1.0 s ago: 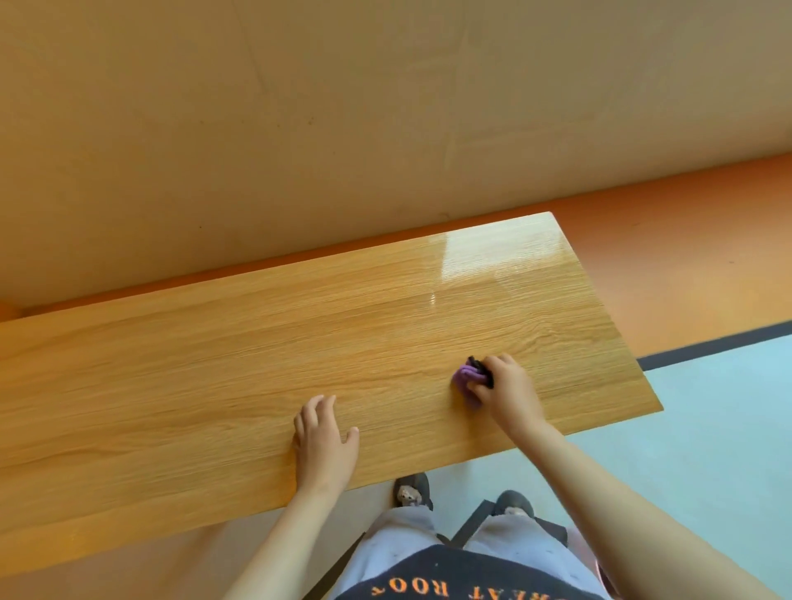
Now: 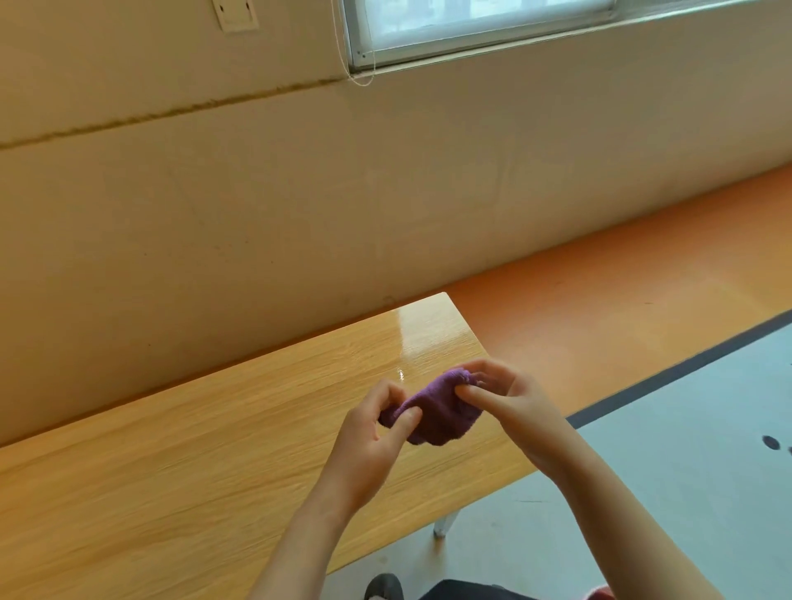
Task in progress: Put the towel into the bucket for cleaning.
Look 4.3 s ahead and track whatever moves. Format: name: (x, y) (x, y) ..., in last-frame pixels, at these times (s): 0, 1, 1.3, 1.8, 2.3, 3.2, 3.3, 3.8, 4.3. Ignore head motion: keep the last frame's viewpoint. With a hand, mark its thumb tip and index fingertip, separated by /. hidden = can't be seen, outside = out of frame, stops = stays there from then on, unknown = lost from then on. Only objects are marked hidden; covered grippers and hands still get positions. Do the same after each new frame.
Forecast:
purple towel with black trim: (437, 408) (407, 416) (423, 434) (586, 531) outside outside outside outside outside
left hand: (420, 411)/(418, 417) (382, 403)/(382, 399) (409, 408)/(411, 399) (577, 485)/(592, 476) outside (579, 597)/(573, 589) (572, 593)/(569, 589) outside/(579, 584) outside
right hand: (457, 390)/(445, 379) (430, 390)/(426, 390) (470, 410)/(477, 412) (607, 513)/(583, 496) outside outside outside outside/(600, 595) outside

